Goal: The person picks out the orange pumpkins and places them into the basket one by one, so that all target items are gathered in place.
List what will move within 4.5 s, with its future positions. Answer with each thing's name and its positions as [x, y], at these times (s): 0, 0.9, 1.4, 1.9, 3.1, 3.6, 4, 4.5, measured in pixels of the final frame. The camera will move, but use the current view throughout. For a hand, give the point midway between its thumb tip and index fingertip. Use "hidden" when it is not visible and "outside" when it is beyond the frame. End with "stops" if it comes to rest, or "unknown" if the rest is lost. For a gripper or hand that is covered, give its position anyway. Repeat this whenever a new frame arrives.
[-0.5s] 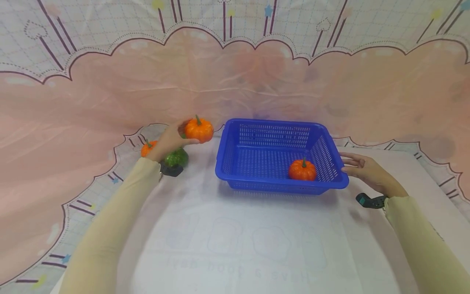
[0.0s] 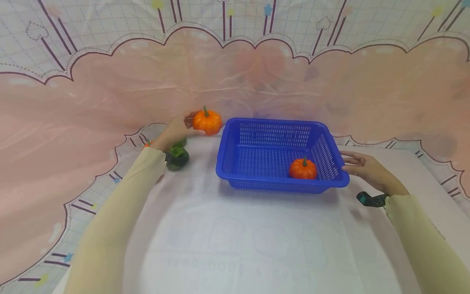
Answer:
small orange pumpkin: [208, 123] [230, 118] [245, 120] hidden [280, 132] [284, 135] [286, 136] [288, 141]
left hand: [199, 121] [222, 116] [238, 118] unknown

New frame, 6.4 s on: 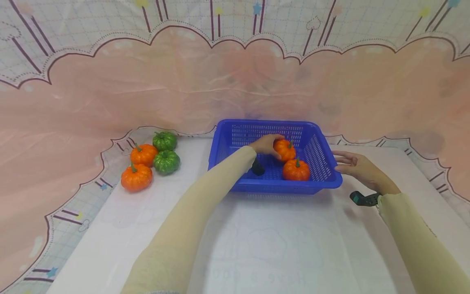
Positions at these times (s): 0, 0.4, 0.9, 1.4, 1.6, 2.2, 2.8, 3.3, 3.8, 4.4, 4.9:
small orange pumpkin: [283, 150] [283, 152] [283, 152] [285, 152] [286, 153] [287, 152] [290, 153] [292, 153] stops

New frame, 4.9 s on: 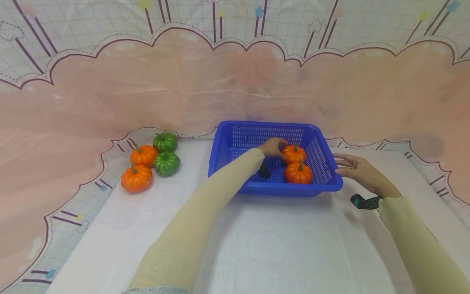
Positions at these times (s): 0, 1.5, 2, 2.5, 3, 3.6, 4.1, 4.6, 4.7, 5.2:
left hand: [283, 152] [280, 145] [279, 141] [277, 137] [269, 128] [255, 121] [238, 120] [222, 121] [219, 121] [201, 123]

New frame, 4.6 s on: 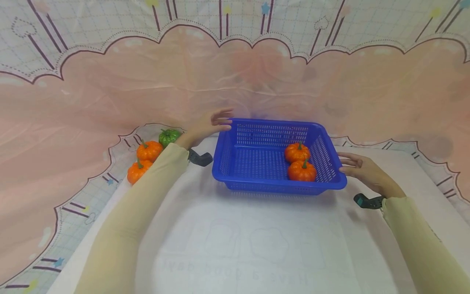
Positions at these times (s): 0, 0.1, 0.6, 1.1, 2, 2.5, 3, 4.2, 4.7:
left hand: [227, 118] [224, 118] [206, 120] [187, 121] [152, 132] [141, 140] [137, 147] [134, 163] [134, 169]

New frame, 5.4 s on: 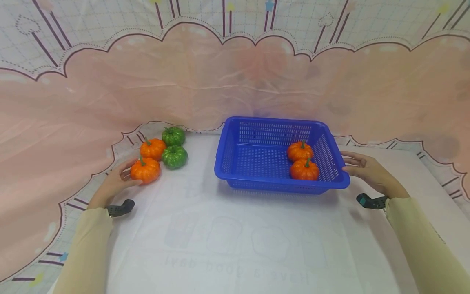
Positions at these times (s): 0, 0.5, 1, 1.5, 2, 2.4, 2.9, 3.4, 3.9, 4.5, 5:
small orange pumpkin: [145, 171] [146, 170] [147, 170] [147, 169] [148, 169] [148, 169] [148, 168] [146, 164] [146, 159] [154, 150] [161, 143]
left hand: [137, 169] [137, 169] [138, 168] [139, 168] [139, 168] [139, 168] [138, 168] [136, 164] [136, 158] [144, 149] [152, 141]

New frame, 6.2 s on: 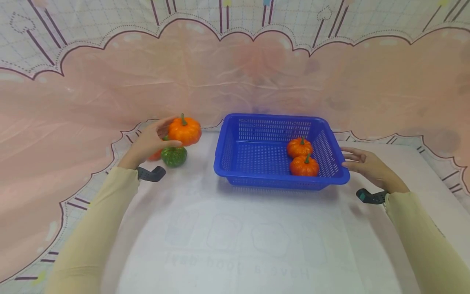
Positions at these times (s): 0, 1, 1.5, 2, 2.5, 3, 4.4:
small orange pumpkin: [184, 131] [213, 127] [232, 124] [248, 125] [260, 130] [269, 131] hidden
left hand: [176, 129] [205, 124] [223, 121] [240, 123] [253, 127] [262, 128] unknown

